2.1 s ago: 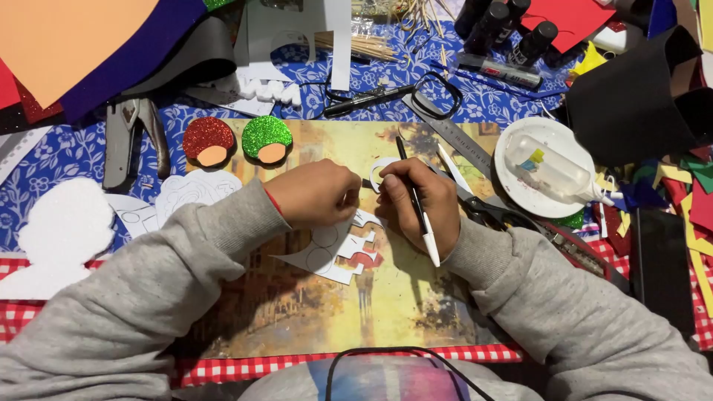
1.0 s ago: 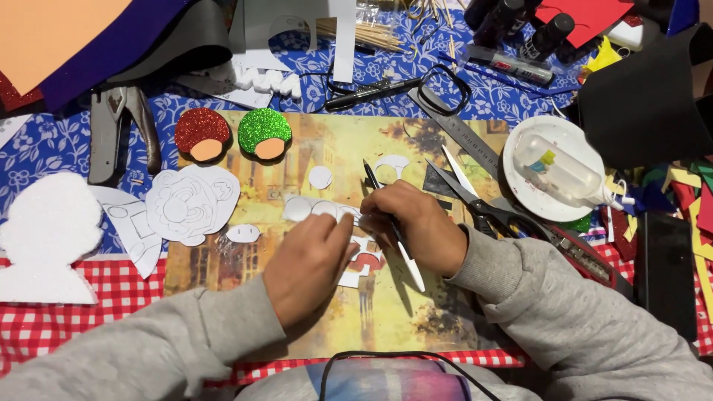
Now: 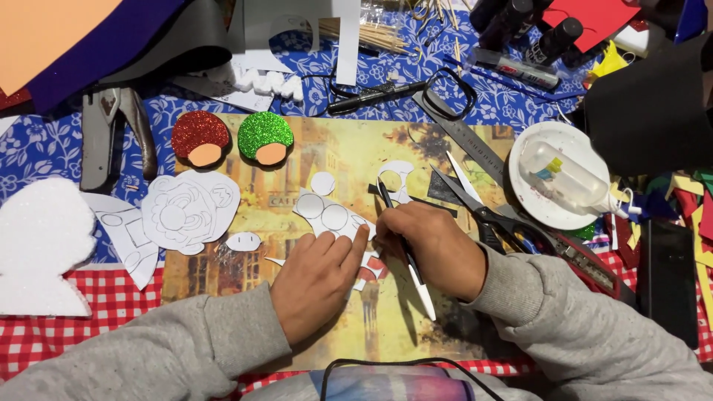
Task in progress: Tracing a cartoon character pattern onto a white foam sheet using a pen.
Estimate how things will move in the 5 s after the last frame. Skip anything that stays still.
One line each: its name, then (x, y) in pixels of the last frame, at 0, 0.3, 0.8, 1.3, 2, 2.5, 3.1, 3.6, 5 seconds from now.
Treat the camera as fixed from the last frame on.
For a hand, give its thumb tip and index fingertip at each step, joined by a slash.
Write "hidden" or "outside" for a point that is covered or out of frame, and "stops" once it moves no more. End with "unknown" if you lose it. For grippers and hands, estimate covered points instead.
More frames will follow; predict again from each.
black pen with white cap: (407, 251) (408, 252) (409, 250) (409, 250) (407, 238) (405, 228) (408, 230) (442, 222) (418, 226)
left hand: (347, 275)/(362, 226) (346, 275)/(361, 226) (348, 273)/(361, 225) (342, 265)/(363, 221) (357, 262)/(365, 223) (347, 265)/(360, 226) (345, 276)/(359, 230) stops
right hand: (392, 245)/(387, 235) (391, 247)/(387, 236) (391, 246)/(388, 235) (394, 246)/(390, 236) (376, 230)/(383, 224) (372, 231)/(381, 221) (374, 230)/(384, 219) (422, 190)/(393, 182) (374, 235)/(370, 225)

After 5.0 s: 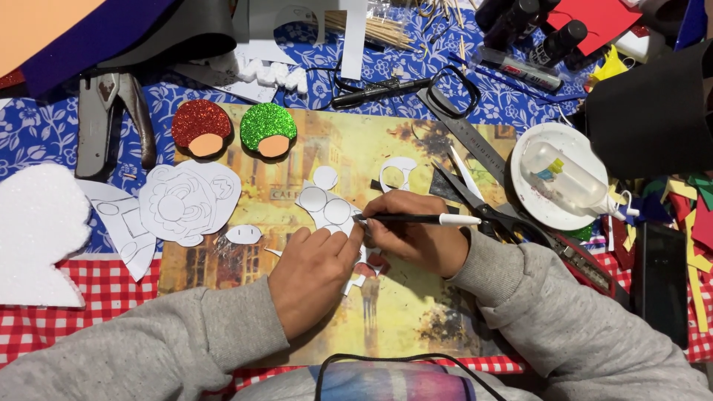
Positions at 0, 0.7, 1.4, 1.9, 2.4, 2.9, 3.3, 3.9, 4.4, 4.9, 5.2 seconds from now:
black pen with white cap: (418, 219) (427, 209) (440, 194) (452, 254) (486, 248) (411, 260) (412, 250) (406, 256) (405, 258) stops
white foam sheet with traced circles: (341, 226) (341, 225) (341, 224) (342, 241) (341, 227) (342, 238) (338, 234) (336, 227) stops
tiny white paper template piece: hidden (367, 227) (367, 227) hidden hidden hidden (371, 213) (374, 208) (372, 209) stops
left hand: (344, 265)/(356, 224) (341, 264)/(358, 221) (341, 259)/(347, 244) (356, 214)/(356, 213) (358, 193)/(353, 189) (351, 221)/(360, 215) (347, 214)/(360, 213) (369, 194)/(366, 190) (370, 204)/(361, 188) (361, 206)/(360, 192) (362, 207)/(362, 193)
right hand: (373, 228)/(369, 218) (383, 226)/(381, 220) (392, 221)/(391, 217) (397, 242)/(396, 236) (434, 213)/(426, 208) (387, 256)/(391, 238) (385, 246)/(390, 227) (374, 252)/(389, 232) (374, 255)/(385, 230) stops

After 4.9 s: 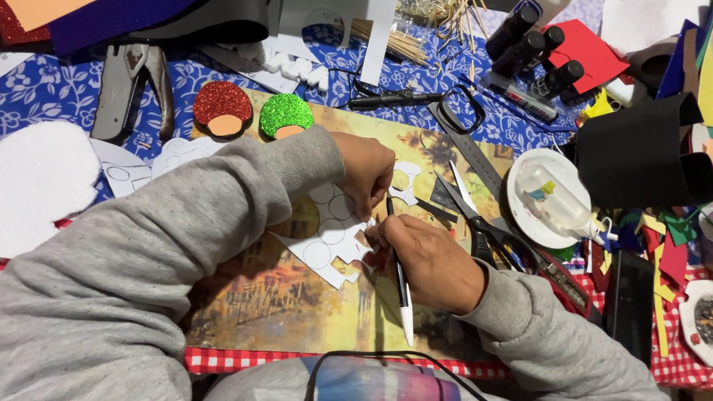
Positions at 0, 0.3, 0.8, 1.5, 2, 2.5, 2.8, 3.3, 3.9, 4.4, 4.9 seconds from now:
black pen with white cap: (400, 272) (402, 272) (475, 249) (424, 255) (414, 262) (418, 258) (423, 256) (432, 243) (482, 225) (459, 216) (408, 244)
left hand: (360, 219)/(360, 206) (361, 219)/(362, 207) (364, 219)/(365, 208) (364, 219)/(363, 207) (365, 218)/(365, 208) (364, 218)/(365, 207) (363, 219)/(364, 208) (363, 220)/(363, 208) (367, 220)/(366, 208) (355, 213)/(347, 211) (333, 218)/(337, 209)
right hand: (368, 264)/(385, 245) (372, 265)/(384, 243) (458, 219)/(422, 206) (379, 242)/(383, 235) (375, 250)/(376, 236) (374, 247)/(379, 235) (381, 244)/(383, 235) (390, 240)/(395, 238) (447, 194)/(434, 177) (432, 191)/(420, 180) (392, 240)/(396, 231)

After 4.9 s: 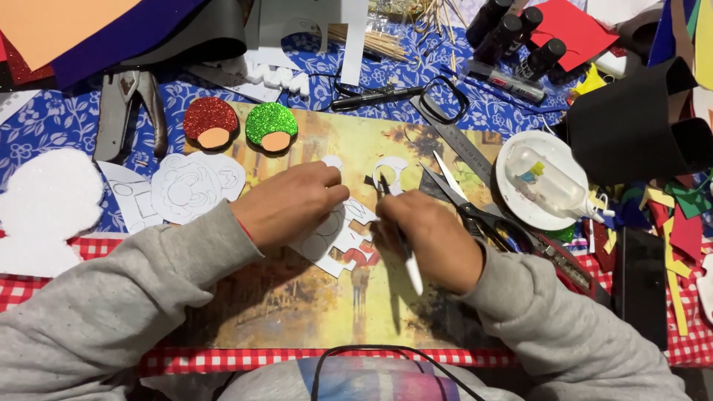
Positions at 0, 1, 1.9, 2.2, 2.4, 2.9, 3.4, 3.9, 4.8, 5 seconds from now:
black pen with white cap: (401, 234) (391, 229) (389, 227) (388, 230) (388, 230) (389, 228) (391, 229) (411, 236) (391, 237) (385, 237)
white foam sheet with traced circles: (335, 234) (351, 252) (341, 245) (340, 247) (340, 247) (345, 251) (348, 254) (349, 257) (347, 249) (346, 248)
left hand: (324, 212)/(327, 202) (332, 240)/(334, 231) (333, 263)/(344, 230) (338, 259)/(343, 222) (339, 258)/(343, 226) (327, 242)/(329, 231) (336, 238)/(339, 232) (356, 233)/(348, 227) (336, 269)/(328, 257) (333, 269)/(331, 259)
right hand: (385, 231)/(388, 221) (385, 219)/(374, 207) (388, 216)/(371, 202) (385, 219)/(371, 203) (387, 218)/(370, 202) (385, 221)/(374, 204) (383, 226)/(376, 206) (368, 231)/(384, 222) (359, 229)/(374, 218) (355, 230)/(371, 219)

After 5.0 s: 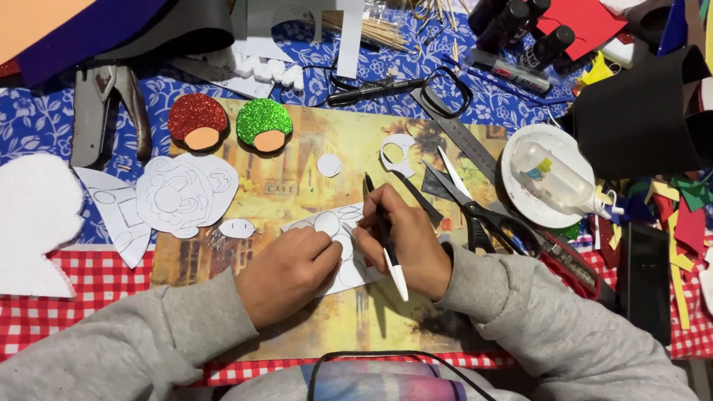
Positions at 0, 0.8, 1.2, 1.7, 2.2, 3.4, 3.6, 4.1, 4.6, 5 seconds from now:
black pen with white cap: (385, 236) (383, 241) (403, 226) (398, 227) (401, 224) (406, 222) (410, 220) (415, 216) stops
left hand: (333, 270)/(330, 260) (332, 270)/(343, 231) stops
right hand: (355, 230)/(370, 218) (352, 235)/(368, 220) (381, 212)/(384, 209) (379, 216)/(382, 209) (375, 213)/(382, 208) (367, 231)/(364, 225) (370, 231)/(371, 225) stops

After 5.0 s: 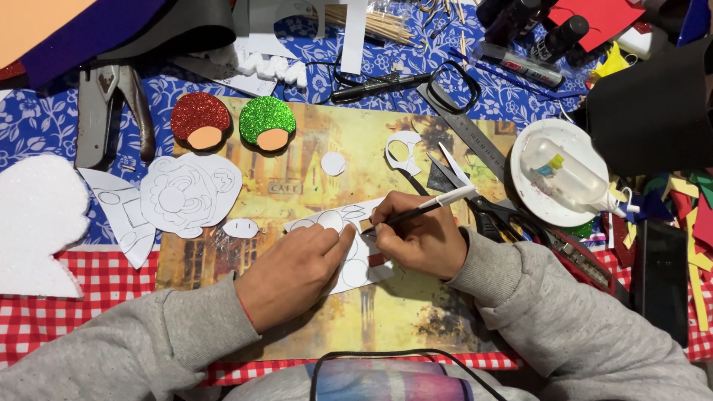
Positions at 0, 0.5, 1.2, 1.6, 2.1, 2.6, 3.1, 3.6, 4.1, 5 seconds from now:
black pen with white cap: (420, 209) (454, 227) (398, 242) (394, 247) (397, 245) (453, 235) (410, 241) (395, 252) (393, 254) (409, 230)
white foam sheet with traced circles: (351, 248) (347, 246) (351, 248) (340, 242) stops
left hand: (336, 266)/(351, 228) (338, 260)/(348, 231) (338, 247)/(350, 231) (355, 200)/(347, 190) (351, 214)/(338, 194) (344, 210)/(338, 192) stops
right hand: (380, 231)/(379, 227) (410, 205)/(396, 198) (375, 231)/(369, 214) (375, 232)/(365, 219) (377, 227)/(369, 218) (420, 220)/(394, 211) (367, 236)/(365, 225) (363, 247)/(353, 229) (362, 243)/(353, 228) (368, 233)/(369, 227)

